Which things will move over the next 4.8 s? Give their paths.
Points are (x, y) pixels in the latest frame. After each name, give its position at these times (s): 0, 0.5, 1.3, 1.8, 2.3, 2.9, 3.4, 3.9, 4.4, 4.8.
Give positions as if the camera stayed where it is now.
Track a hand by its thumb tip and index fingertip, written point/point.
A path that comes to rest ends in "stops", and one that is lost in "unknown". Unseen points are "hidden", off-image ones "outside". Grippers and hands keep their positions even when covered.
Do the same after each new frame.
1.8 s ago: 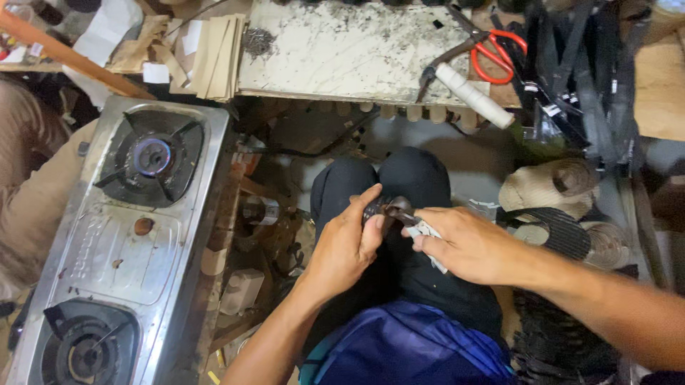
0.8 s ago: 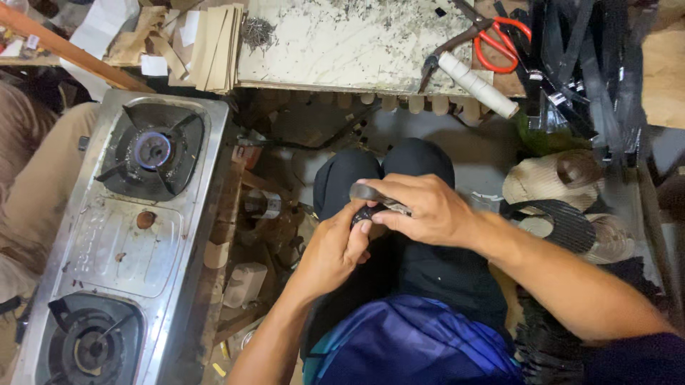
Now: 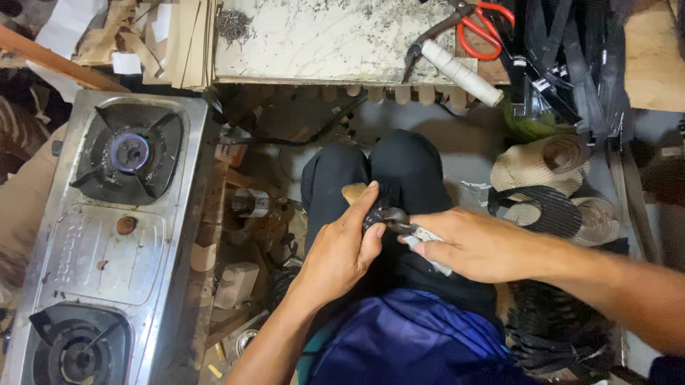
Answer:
black woven shoe on a wooden last: (374, 209) (359, 200) (371, 208) (367, 204) (371, 210) (372, 210) (369, 215) (366, 212) (367, 216) (373, 216)
pincers with white-wrapped handles: (420, 236) (394, 214) (414, 230) (389, 240) (412, 246) (392, 242) (390, 261) (393, 251) (390, 266) (403, 256)
left hand: (381, 228)/(373, 185) (361, 209)/(363, 173) (379, 227)/(372, 191) (357, 217)/(360, 189) (371, 242)/(368, 206) (362, 231)/(363, 203) (353, 244)/(353, 209) (355, 243)/(354, 208) (354, 251)/(353, 207) (367, 256)/(364, 211)
right hand: (425, 252)/(419, 244) (402, 230)/(383, 194) (424, 253)/(397, 221) (388, 243)/(380, 208) (419, 261)/(415, 257) (399, 255)/(395, 234) (390, 266)/(378, 271) (391, 260)/(396, 270) (391, 277)/(376, 280) (402, 275)/(391, 261)

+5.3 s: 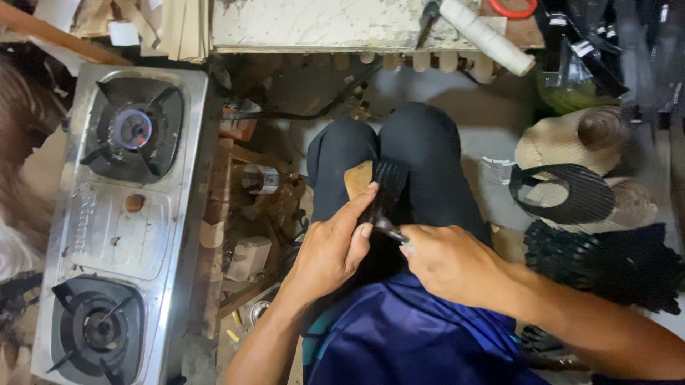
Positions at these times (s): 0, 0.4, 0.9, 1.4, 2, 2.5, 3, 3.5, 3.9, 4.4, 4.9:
black woven shoe on a wooden last: (380, 196) (373, 195) (375, 194) (372, 194) (363, 191) (355, 218) (363, 200) (389, 197) stops
pincers with white-wrapped handles: (401, 240) (392, 244) (401, 240) (386, 242) (368, 234) (390, 274) (389, 262) stops
hammer with white-wrapped handle: (474, 29) (474, 29) (474, 29) (474, 29) (474, 29) (474, 29) (465, 15) (475, 171) (470, 151) (437, 157) (488, 149)
left hand: (367, 226)/(370, 186) (352, 221)/(357, 188) (358, 233)/(359, 193) (355, 228)/(358, 201) (333, 212)/(334, 183) (314, 214)/(330, 190) (327, 138)/(363, 141) (383, 118)/(406, 142) (382, 122)/(407, 144) (376, 118)/(416, 140) (369, 116)/(414, 137)
right hand: (397, 256)/(404, 249) (388, 251)/(388, 245) (398, 258)/(399, 266) (385, 251)/(398, 253) (364, 247)/(373, 245) (393, 272)/(387, 245) (463, 37)/(472, 5) (469, 184)/(470, 170) (438, 192)/(446, 161) (446, 188)/(447, 179) (458, 167)/(459, 147)

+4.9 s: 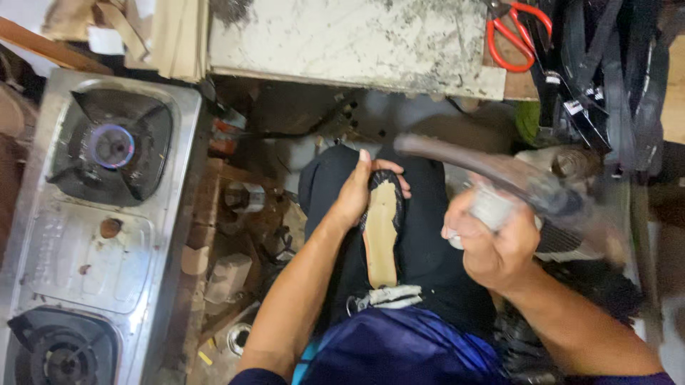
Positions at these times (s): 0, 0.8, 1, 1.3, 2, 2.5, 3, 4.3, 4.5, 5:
black woven shoe on a wooden last: (381, 229) (381, 225) (380, 224) (382, 223) (370, 221) (349, 197) (341, 201) (358, 239) (383, 278) (395, 256)
pincers with white-wrapped handles: (385, 298) (385, 298) (385, 298) (385, 298) (386, 292) (383, 289) (384, 289) (484, 303) stops
hammer with white-wrapped handle: (491, 207) (468, 259) (423, 191) (490, 72) (494, 90) stops
left hand: (365, 146)/(406, 169) (352, 142)/(405, 153) (352, 140)/(406, 147) (378, 152)/(402, 150) (347, 172)/(368, 164) (295, 147)/(322, 129) (271, 152)/(303, 130) (300, 158)/(333, 165) (348, 186)/(378, 191) (399, 289)/(398, 214)
right hand: (453, 210)/(454, 189) (427, 245)/(435, 213) (427, 208)/(438, 183) (478, 93)/(496, 56) (410, 304)/(398, 283) (408, 301)/(393, 269) (403, 289)/(394, 273) (387, 334)/(400, 284) (401, 333)/(404, 309) (396, 271)/(405, 213)

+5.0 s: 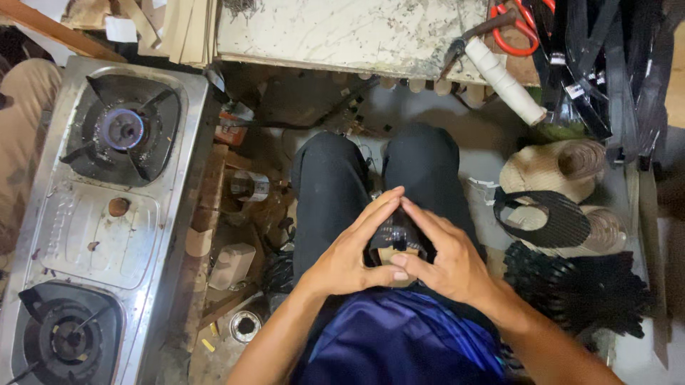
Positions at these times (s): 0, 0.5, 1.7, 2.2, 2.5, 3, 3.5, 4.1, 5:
black woven shoe on a wooden last: (396, 242) (411, 254) (406, 285) (439, 313) (444, 331) (442, 337) (451, 293) (388, 239) (408, 234)
pincers with white-wrapped handles: (482, 284) (482, 284) (482, 284) (482, 284) (482, 284) (482, 284) (463, 284) (446, 284) (458, 244)
left hand: (399, 275)/(399, 199) (414, 284)/(408, 210) (403, 318)/(405, 231) (434, 356)/(443, 272) (430, 344)/(434, 298) (436, 346)/(440, 307) (438, 314)/(451, 263) (390, 224)/(389, 174) (410, 241)/(411, 198)
right hand: (397, 257)/(407, 200) (418, 278)/(430, 242) (455, 280)/(452, 265) (460, 327)/(455, 295) (478, 358)/(467, 320) (461, 352)/(461, 318) (453, 283)/(457, 269) (442, 293)/(446, 255) (442, 260)/(431, 252)

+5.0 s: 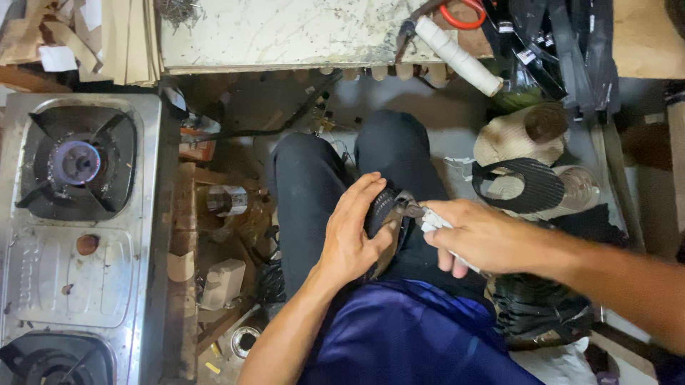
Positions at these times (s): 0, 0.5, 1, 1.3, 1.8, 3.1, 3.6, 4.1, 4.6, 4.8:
black woven shoe on a wooden last: (383, 219) (379, 233) (390, 286) (382, 244) (384, 242) (398, 292) (382, 201) (363, 179) stops
pincers with white-wrapped handles: (430, 221) (424, 263) (451, 306) (438, 261) (440, 259) (473, 311) (438, 221) (413, 231) (389, 203) (388, 207)
left hand: (387, 226)/(381, 183) (392, 254)/(361, 202) (388, 304)/(390, 263) (381, 240)/(384, 215) (388, 245)/(387, 215) (387, 322)/(379, 280) (393, 221)/(361, 175) (358, 208)/(352, 163) (353, 209)/(355, 172) (353, 211)/(355, 171)
right hand: (421, 239)/(411, 234) (416, 265)/(413, 243) (437, 299)/(435, 282) (428, 269)/(425, 258) (456, 275)/(433, 239) (466, 308)/(461, 290) (437, 229)/(432, 223) (408, 239)/(403, 235) (389, 217)/(386, 204) (394, 217)/(390, 195)

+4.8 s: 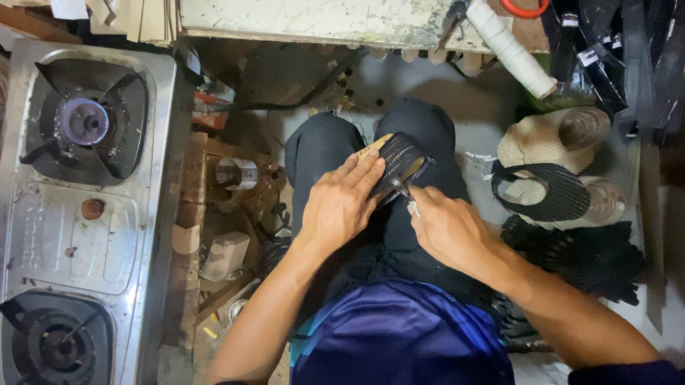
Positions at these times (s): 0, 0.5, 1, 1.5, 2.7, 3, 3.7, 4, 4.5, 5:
black woven shoe on a wooden last: (390, 169) (393, 168) (392, 166) (378, 173) (378, 158) (380, 160) (384, 162) (383, 161) (388, 164) (387, 167)
pincers with white-wrapped handles: (410, 202) (416, 202) (417, 197) (380, 226) (384, 209) (377, 214) (383, 210) (386, 212) (387, 215) (397, 212)
left hand: (371, 202)/(379, 160) (384, 180)/(377, 161) (376, 181)/(374, 156) (341, 209)/(344, 182) (343, 189)/(353, 163) (348, 198)/(359, 173) (362, 185)/(366, 157) (360, 190)/(366, 161) (369, 182)/(371, 153) (363, 199)/(371, 157)
right hand: (414, 213)/(412, 189) (412, 212)/(414, 198) (410, 201)/(419, 201) (383, 237)/(367, 227) (391, 222)/(378, 190) (398, 229)/(384, 197) (395, 223)/(387, 193) (391, 223)/(384, 193) (393, 227)/(388, 199) (396, 229)/(389, 219)

